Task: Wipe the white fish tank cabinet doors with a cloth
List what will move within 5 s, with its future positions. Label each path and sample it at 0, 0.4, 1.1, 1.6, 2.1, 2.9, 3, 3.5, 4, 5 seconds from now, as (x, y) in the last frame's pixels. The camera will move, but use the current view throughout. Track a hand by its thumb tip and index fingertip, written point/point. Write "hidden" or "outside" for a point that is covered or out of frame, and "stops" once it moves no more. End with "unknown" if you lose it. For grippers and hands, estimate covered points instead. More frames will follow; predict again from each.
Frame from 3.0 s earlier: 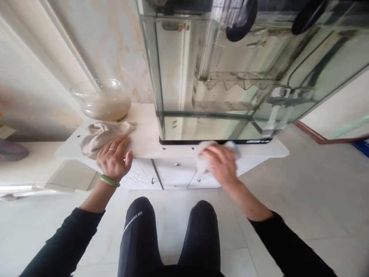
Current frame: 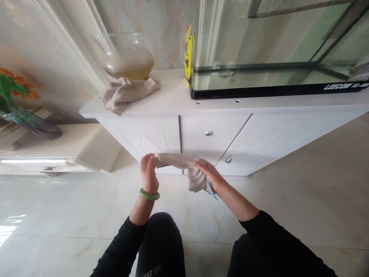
beige cleaning cloth with blue trim: (187, 166) (185, 155) (200, 170) (204, 133) (199, 136) (199, 133) (204, 132) (191, 126) (191, 149) (127, 129)
right hand: (192, 162)/(191, 163) (199, 159)/(193, 153) (262, 160)/(249, 159) (250, 158)/(237, 156) (250, 157)/(237, 156) (239, 157)/(228, 158) (240, 157)/(228, 157) (232, 157)/(223, 158) (218, 160)/(212, 161) (201, 165)/(199, 166)

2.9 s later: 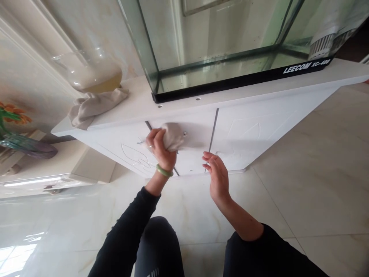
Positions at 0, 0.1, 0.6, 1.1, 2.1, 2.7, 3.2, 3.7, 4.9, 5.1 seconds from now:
beige cleaning cloth with blue trim: (171, 137) (178, 135) (164, 130) (173, 152) (105, 142) (114, 142) (94, 144) (128, 167) (106, 146) (129, 162)
left hand: (172, 140)/(166, 133) (183, 135)/(182, 128) (178, 130)/(178, 124) (175, 152)/(178, 148) (124, 148)/(111, 138) (135, 144)/(122, 134) (106, 143)/(92, 137) (127, 167)/(120, 166) (118, 148)/(103, 143) (141, 162)/(133, 159)
right hand: (211, 156)/(205, 157) (212, 155)/(205, 156) (209, 156)/(204, 158) (196, 160)/(194, 162) (183, 167)/(185, 168) (181, 169)/(183, 171) (184, 169)/(186, 171) (176, 174)/(180, 175) (179, 178)/(184, 178) (176, 179)/(180, 179)

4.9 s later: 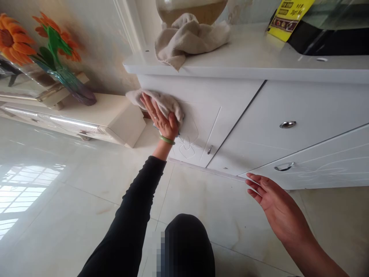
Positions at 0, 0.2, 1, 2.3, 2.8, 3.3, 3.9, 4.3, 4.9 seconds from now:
beige cleaning cloth with blue trim: (159, 104) (167, 133) (169, 133) (174, 138) (178, 144) (177, 142) (179, 142) (180, 138) (185, 140)
left hand: (173, 111)/(154, 99) (182, 137)/(170, 131) (177, 142)/(171, 131) (176, 140)/(173, 132) (177, 141)/(176, 136) (176, 138)/(174, 133) (183, 148)/(182, 141) (190, 142)/(187, 134) (189, 144)/(185, 134)
right hand: (263, 177)/(250, 176) (259, 176)/(246, 175) (247, 174)/(239, 175) (246, 173)/(238, 174) (246, 173)/(237, 174) (250, 172)/(239, 173) stops

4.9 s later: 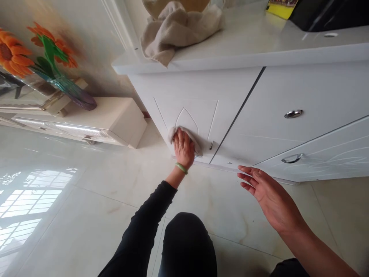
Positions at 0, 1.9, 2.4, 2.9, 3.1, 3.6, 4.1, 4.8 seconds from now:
beige cleaning cloth with blue trim: (185, 138) (181, 138) (172, 168) (170, 164) (172, 167) (180, 163) (170, 142) (189, 142)
left hand: (190, 142)/(185, 132) (185, 141)/(179, 131) (165, 160)/(164, 166) (160, 156)/(168, 158) (164, 159)/(169, 154) (170, 154)/(167, 150) (174, 146)/(175, 142) (191, 147)/(195, 145)
right hand: (254, 169)/(242, 170) (192, 148)/(191, 139) (187, 161)/(184, 157) (175, 178)/(180, 156) (184, 166)/(177, 159) (183, 156)/(181, 152) (218, 139)/(217, 133) (284, 113)/(273, 108)

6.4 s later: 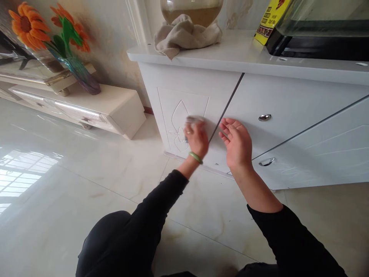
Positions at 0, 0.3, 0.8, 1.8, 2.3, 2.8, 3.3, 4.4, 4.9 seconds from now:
beige cleaning cloth with blue trim: (194, 125) (185, 84) (187, 114) (162, 131) (165, 108) (161, 131) (226, 91) (258, 134) (296, 131)
left hand: (197, 128)/(200, 123) (192, 103)/(199, 93) (190, 119)/(195, 114) (167, 132)/(167, 126) (172, 113)/(173, 107) (159, 123)/(157, 118) (232, 106)/(243, 99) (267, 149)/(274, 149) (259, 117)/(272, 113)
right hand: (229, 122)/(227, 120) (232, 122)/(231, 119) (239, 119)/(236, 117) (233, 120)/(231, 121) (222, 121)/(221, 123) (239, 120)/(237, 120) (249, 121)/(248, 120) (286, 128)/(286, 126) (309, 128)/(325, 119)

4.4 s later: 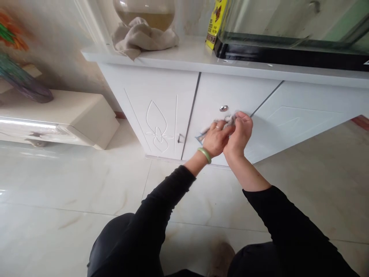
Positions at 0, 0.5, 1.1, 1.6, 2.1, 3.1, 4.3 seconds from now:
beige cleaning cloth with blue trim: (222, 125) (243, 118) (197, 121) (203, 132) (235, 137) (232, 128) (253, 128)
left hand: (230, 136)/(234, 135) (217, 110)/(226, 106) (174, 115)/(177, 114) (165, 104)/(161, 103) (160, 103)/(161, 105) (160, 104)/(161, 104) unknown
right hand: (238, 117)/(238, 116) (249, 115)/(257, 107) (191, 128)/(187, 125) (201, 137)/(195, 130) (231, 141)/(226, 133) (225, 132)/(234, 116) (251, 131)/(257, 115)

